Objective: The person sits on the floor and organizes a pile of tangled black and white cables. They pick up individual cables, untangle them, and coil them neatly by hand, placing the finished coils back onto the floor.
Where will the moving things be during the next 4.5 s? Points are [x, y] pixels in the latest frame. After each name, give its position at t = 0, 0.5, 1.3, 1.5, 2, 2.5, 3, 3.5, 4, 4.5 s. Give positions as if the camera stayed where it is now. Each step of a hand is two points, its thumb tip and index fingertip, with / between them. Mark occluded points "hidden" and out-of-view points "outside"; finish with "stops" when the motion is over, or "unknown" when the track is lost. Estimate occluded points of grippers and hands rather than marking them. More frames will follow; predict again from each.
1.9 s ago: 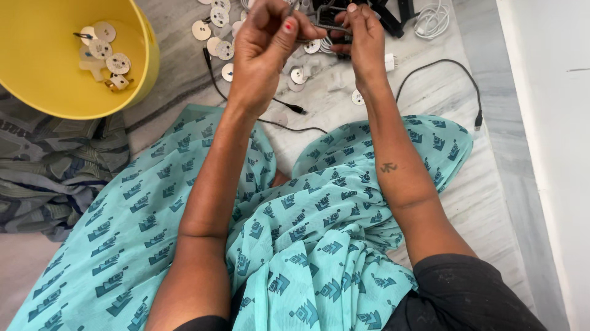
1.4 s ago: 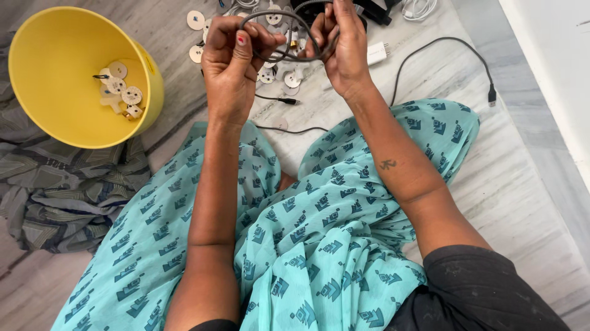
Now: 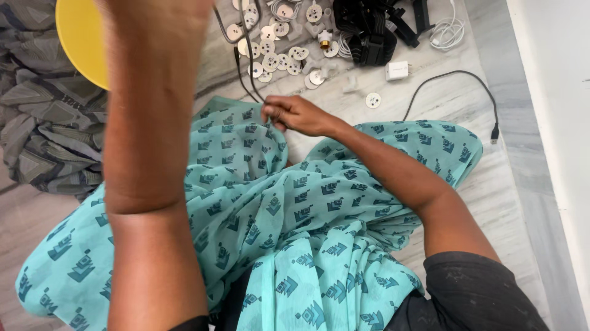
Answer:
dark grey USB cable: [251, 69] [372, 40] [321, 116] stops
black USB cable: [413, 97] [413, 97] [413, 97] [413, 97] [413, 97] [414, 81] [392, 89] [385, 84] stops
right hand: [269, 108]/[266, 108] [436, 57]/[436, 59] [475, 115]/[478, 100] [437, 49]/[448, 28] [322, 62]/[323, 44] [325, 54]/[326, 44] [301, 78]/[297, 70] [296, 108]/[291, 99] [324, 65]/[315, 52] [328, 62]/[323, 59]

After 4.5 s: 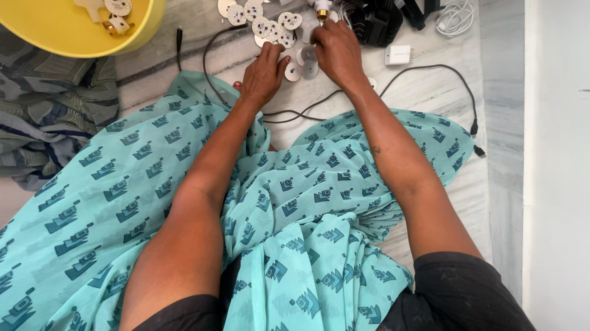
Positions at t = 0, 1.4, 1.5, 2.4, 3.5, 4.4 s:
white T-shaped plastic piece: hidden [293, 56] [291, 53] [285, 47] [272, 32] [269, 34]
left hand: [289, 60]/[282, 51] [288, 61]/[287, 50] [288, 61]/[287, 51] [286, 55]/[276, 48] [270, 45]/[266, 37] [284, 56]/[281, 51]
right hand: [321, 47]/[316, 42] [294, 41]/[295, 40] [296, 38]/[299, 40] [313, 57]/[309, 45] [310, 53]/[292, 45] [292, 58]/[296, 51]

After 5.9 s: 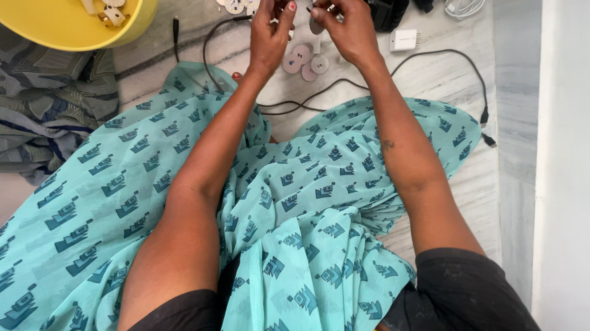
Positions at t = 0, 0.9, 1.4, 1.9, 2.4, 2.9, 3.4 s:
small round socket part with wires: [312, 13] [321, 15] [321, 17] [319, 12] [318, 11] [323, 12] [326, 14]
left hand: [295, 10]/[292, 6] [316, 15]/[321, 20] [316, 14]/[321, 21] [314, 12]/[313, 9] [314, 13]/[311, 11] [317, 12]/[314, 17] [316, 12]/[317, 33]
right hand: [313, 13]/[316, 12] [327, 6]/[323, 2] [326, 10]/[324, 4] [324, 12]/[324, 5] [326, 12]/[324, 6] [330, 9]/[327, 6] [332, 6]/[330, 0]

